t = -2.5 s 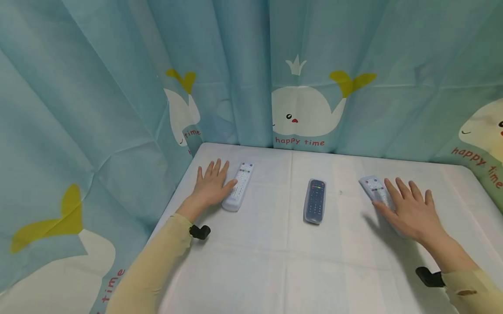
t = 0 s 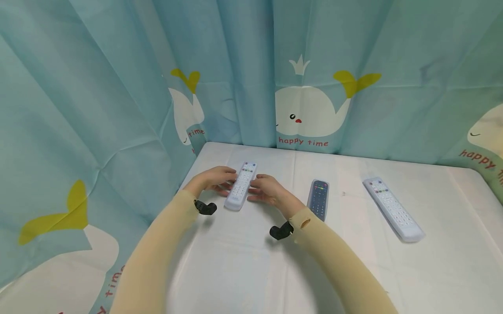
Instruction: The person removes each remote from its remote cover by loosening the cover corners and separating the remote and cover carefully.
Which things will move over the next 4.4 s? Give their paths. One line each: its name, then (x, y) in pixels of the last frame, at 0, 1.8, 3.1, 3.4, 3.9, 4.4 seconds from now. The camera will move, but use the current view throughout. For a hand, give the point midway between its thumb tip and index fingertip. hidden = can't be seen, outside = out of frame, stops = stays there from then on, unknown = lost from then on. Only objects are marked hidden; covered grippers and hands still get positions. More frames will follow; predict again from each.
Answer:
white remote control: (241, 185) (249, 178) (257, 160) (257, 161) (257, 162) (249, 168)
translucent silicone remote cover: (237, 195) (246, 190) (257, 171) (257, 172) (257, 172) (252, 174)
left hand: (236, 175) (244, 173) (250, 159) (251, 159) (251, 159) (244, 163)
right hand: (253, 179) (255, 175) (262, 161) (262, 161) (262, 163) (257, 171)

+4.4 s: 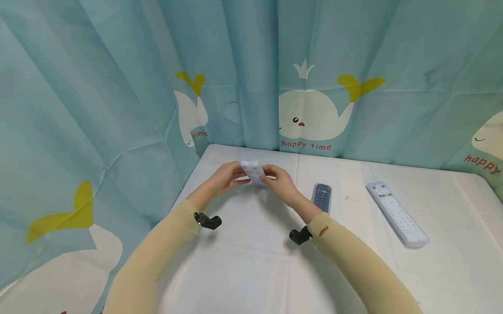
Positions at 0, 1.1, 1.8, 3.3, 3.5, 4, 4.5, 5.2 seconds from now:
white remote control: (252, 170) (249, 201) (252, 206) (266, 179) stops
translucent silicone remote cover: (255, 176) (247, 205) (249, 215) (266, 192) stops
left hand: (247, 165) (249, 192) (251, 196) (260, 171) (262, 172) stops
right hand: (260, 173) (256, 199) (263, 198) (273, 172) (275, 173) (276, 176) (275, 175) (277, 160)

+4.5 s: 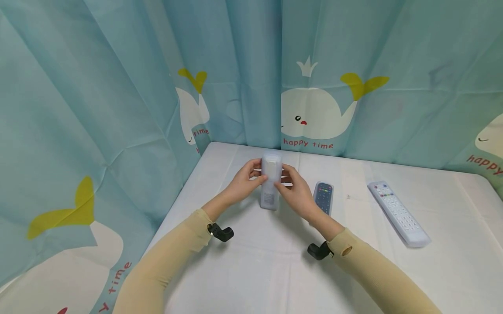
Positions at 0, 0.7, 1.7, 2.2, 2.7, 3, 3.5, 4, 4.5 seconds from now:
right hand: (277, 173) (279, 159) (281, 159) (282, 158) (281, 161) (279, 163) (278, 166) (278, 162) (273, 165)

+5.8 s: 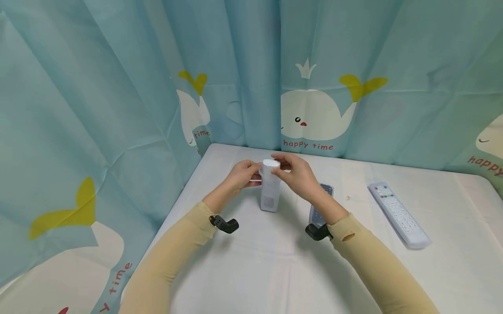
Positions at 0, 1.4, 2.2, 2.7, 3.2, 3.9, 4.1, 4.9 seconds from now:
white remote control: (270, 182) (270, 181) (274, 173) (273, 167) (273, 173) (271, 178) stops
translucent silicone remote cover: (270, 195) (269, 197) (271, 199) (273, 205) (274, 206) (269, 199) stops
left hand: (261, 167) (260, 185) (272, 179) (284, 181) (281, 190) (262, 188) (257, 185) (259, 184)

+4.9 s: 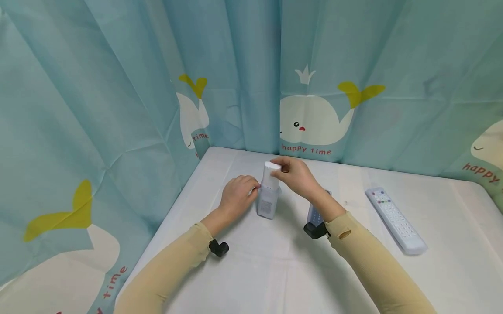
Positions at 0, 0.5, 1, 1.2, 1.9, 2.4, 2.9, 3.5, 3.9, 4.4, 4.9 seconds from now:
translucent silicone remote cover: (266, 203) (267, 205) (267, 205) (268, 206) (270, 212) (270, 215) (266, 207) stops
left hand: (257, 188) (257, 197) (259, 193) (264, 191) (278, 191) (277, 199) (254, 194) (258, 192) (257, 194) (256, 200) (265, 197)

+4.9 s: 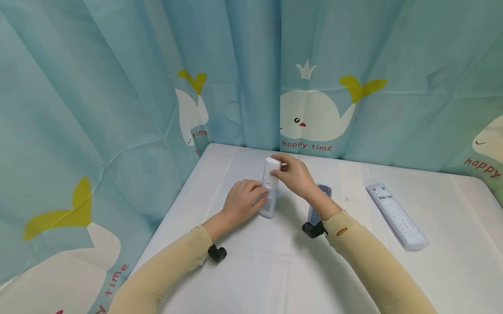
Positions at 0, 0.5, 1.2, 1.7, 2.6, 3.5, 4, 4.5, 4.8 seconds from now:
translucent silicone remote cover: (268, 206) (270, 212) (270, 215) (266, 206) (266, 206) (267, 206) (270, 213) stops
left hand: (266, 195) (278, 194) (277, 200) (259, 194) (257, 198) (260, 196) (276, 199) (277, 204) (274, 203)

